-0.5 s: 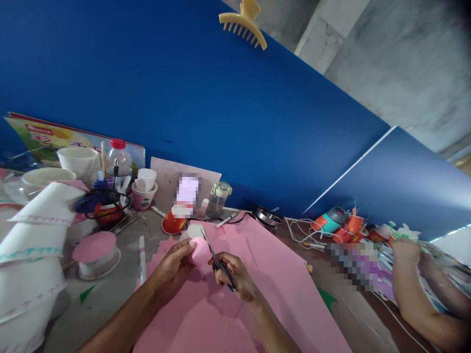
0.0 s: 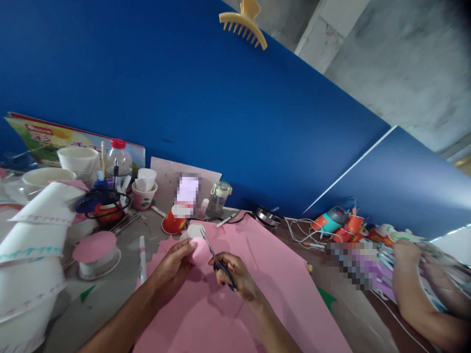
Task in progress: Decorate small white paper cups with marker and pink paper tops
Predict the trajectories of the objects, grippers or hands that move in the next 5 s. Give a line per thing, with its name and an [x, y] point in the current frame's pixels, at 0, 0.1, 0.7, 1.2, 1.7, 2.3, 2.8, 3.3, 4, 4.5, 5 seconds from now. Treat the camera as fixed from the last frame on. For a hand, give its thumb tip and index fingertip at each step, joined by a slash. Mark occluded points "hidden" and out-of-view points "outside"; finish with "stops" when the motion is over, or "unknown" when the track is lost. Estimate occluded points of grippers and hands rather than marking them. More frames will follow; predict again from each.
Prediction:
black-handled scissors: [216, 259] [216, 259] [216, 259] [216, 258] [215, 258] [215, 259] [215, 258] [218, 258] [218, 260] [220, 262] [226, 248]
right hand: [215, 273]/[210, 267] [215, 274]/[210, 267] [215, 272]/[211, 266] [214, 271]/[210, 264] [211, 272]/[210, 264] [212, 272]/[210, 264] [211, 272]/[210, 265] [217, 272]/[212, 265] [218, 273]/[213, 268] [219, 274]/[214, 267] [229, 257]/[226, 250]

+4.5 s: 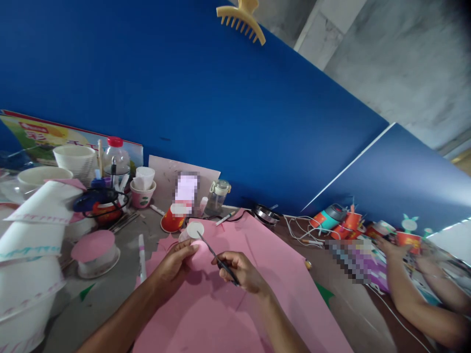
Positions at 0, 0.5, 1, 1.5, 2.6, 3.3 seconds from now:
black-handled scissors: [219, 259] [225, 246] stops
left hand: [201, 245]/[199, 247] [201, 243]/[199, 242] [204, 246]/[202, 247] [207, 246]/[203, 252] [208, 280]/[220, 285] [192, 247]/[188, 231]
right hand: [218, 271]/[213, 265] [228, 255]/[225, 248] [230, 248]/[226, 241] [202, 275]/[213, 233] [212, 219]/[209, 216] [204, 210]/[205, 206]

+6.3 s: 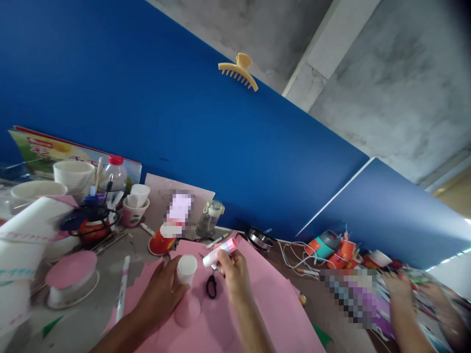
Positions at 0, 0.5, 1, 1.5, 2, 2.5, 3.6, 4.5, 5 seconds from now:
pink and white glue stick: [221, 252] [200, 240] [193, 242] [190, 244] [201, 241] [201, 247] [195, 256] [192, 249] [192, 258]
left hand: [182, 282]/[187, 261] [181, 283]/[189, 271] [181, 284]/[190, 265] [180, 286]/[190, 262] [182, 285]/[190, 269] [183, 285]/[188, 267] [182, 287]/[189, 265] [182, 285]/[186, 272] [183, 285]/[190, 269]
right hand: [219, 247]/[214, 246] [197, 237]/[197, 236] [192, 240]/[192, 242] [187, 246]/[186, 245] [195, 245]/[201, 249] [196, 249]/[198, 251] [194, 263]/[195, 263] [188, 254]/[188, 244] [192, 267]/[189, 265]

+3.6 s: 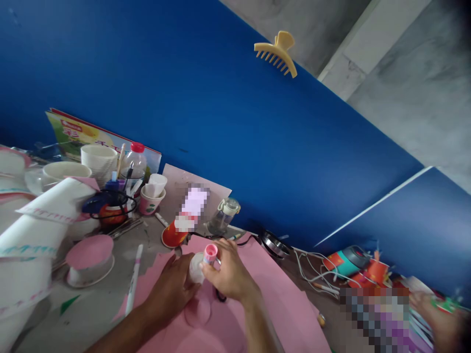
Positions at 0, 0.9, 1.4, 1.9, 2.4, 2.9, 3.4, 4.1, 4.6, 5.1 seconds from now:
pink and white glue stick: [210, 256] [207, 248] [207, 258] [219, 251] [212, 247] [207, 262] [234, 238] [231, 237] [227, 229] [217, 229]
right hand: [207, 262]/[208, 263] [202, 252]/[202, 241] [205, 267]/[202, 264] [217, 254]/[214, 250] [208, 252]/[207, 243] [206, 270]/[205, 270] [233, 235]/[232, 232] [233, 226]/[229, 221] [224, 235]/[221, 233] [211, 235]/[210, 242]

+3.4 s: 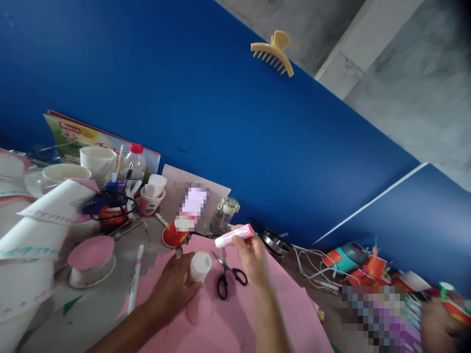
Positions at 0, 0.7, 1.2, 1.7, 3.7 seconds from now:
pink and white glue stick: [234, 236] [231, 236] [227, 228] [217, 228] hidden
right hand: [233, 233]/[231, 230] [233, 225]/[229, 220] [224, 234]/[221, 232] [211, 234]/[211, 241] unknown

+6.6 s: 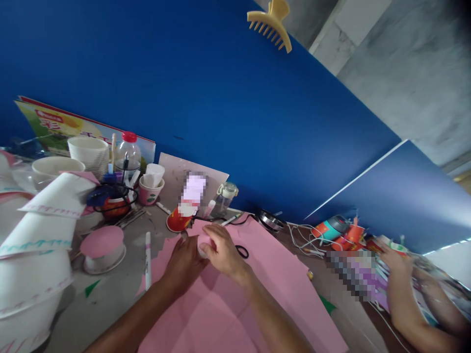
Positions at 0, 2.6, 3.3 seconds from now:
left hand: [203, 255]/[205, 244] [208, 252]/[204, 244] [213, 251]/[208, 244]
right hand: [202, 244]/[198, 228] [227, 246]/[222, 240] [213, 262]/[213, 239]

